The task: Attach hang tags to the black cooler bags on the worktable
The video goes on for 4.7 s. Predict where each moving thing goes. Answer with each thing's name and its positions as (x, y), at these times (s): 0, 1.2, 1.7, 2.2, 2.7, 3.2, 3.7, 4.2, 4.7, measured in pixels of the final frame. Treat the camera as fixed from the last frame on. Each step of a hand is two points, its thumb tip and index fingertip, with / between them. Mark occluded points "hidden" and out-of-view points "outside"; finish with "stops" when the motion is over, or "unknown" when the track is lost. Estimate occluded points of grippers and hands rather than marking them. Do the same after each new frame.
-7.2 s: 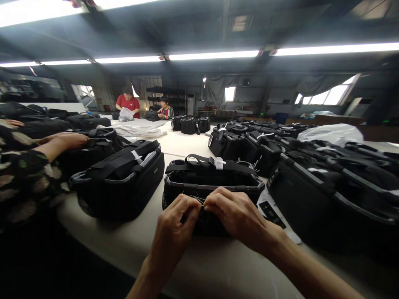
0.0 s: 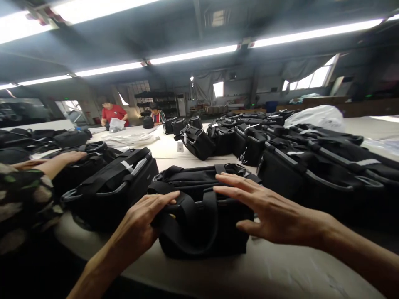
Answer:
black cooler bag with gray trim: (203, 212) (203, 209) (206, 215) (203, 203) (206, 203) (206, 199) (197, 205) (196, 199) (196, 200)
left hand: (165, 214)/(179, 193) (186, 172)/(189, 168) (157, 181)/(160, 180) (207, 144)/(214, 149) (203, 135)/(208, 134) (205, 138)/(208, 139) (169, 139)/(171, 144) (171, 152)/(169, 159) (173, 141)/(171, 149)
right hand: (243, 219)/(215, 190) (281, 56)/(271, 55) (290, 40)/(270, 48) (270, 36)/(260, 35) (200, 86)/(198, 79) (188, 69)/(185, 61) (218, 131)/(214, 121) (223, 146)/(219, 146) (172, 155)/(176, 156)

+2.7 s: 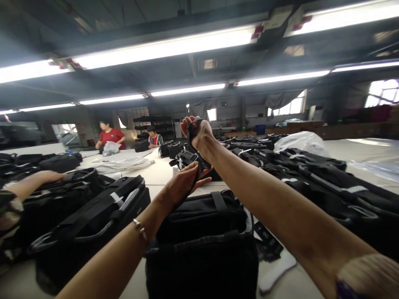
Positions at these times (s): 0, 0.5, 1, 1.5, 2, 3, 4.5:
black cooler bag with gray trim: (202, 248) (202, 244) (192, 250) (191, 242) (191, 246) (190, 240) (189, 245)
left hand: (198, 167)/(202, 165) (199, 171)/(202, 172) (163, 172)/(165, 177) (165, 186)/(163, 192) (168, 175)/(165, 182) (158, 196)/(155, 202) (162, 206)/(147, 218)
right hand: (194, 122)/(192, 116) (183, 111)/(181, 105) (211, 161)/(207, 151) (217, 177)/(213, 176) (166, 191)/(170, 191) (203, 193)/(208, 187) (207, 189)/(212, 187)

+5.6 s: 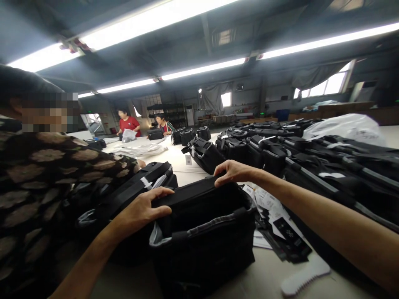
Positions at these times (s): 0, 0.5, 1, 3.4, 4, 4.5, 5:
black cooler bag with gray trim: (203, 234) (210, 239) (211, 243) hidden hidden (215, 247) (207, 251)
white serrated paper strip: (305, 275) (305, 275) (305, 275) (299, 248) (292, 241) (296, 234) (213, 196)
left hand: (172, 208)/(174, 193) (175, 198)/(177, 194) (174, 204)/(174, 199) unknown
right hand: (215, 185)/(216, 179) (215, 192)/(217, 188) (207, 203)/(207, 197) (290, 230)/(290, 235) (286, 230)/(293, 244) (293, 250)/(277, 243) (217, 211)/(211, 218)

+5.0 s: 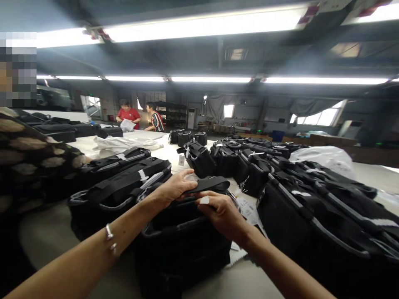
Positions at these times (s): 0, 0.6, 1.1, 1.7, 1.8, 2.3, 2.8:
black cooler bag with gray trim: (184, 239) (186, 237) (188, 235) stops
white serrated paper strip: (198, 191) (199, 196) (204, 183) (202, 183) (201, 183) (205, 184) (206, 188)
left hand: (201, 184)/(196, 173) (203, 186)/(194, 188) (198, 181)/(196, 184) (195, 180)/(193, 182) (194, 180)/(193, 182) (195, 181)/(193, 184) (196, 184)/(195, 184)
right hand: (199, 205)/(193, 210) (205, 211)/(190, 207) (195, 184)/(201, 187) (194, 185)/(198, 188) (194, 185)/(198, 185) (198, 179)/(197, 181) (195, 173)/(197, 174)

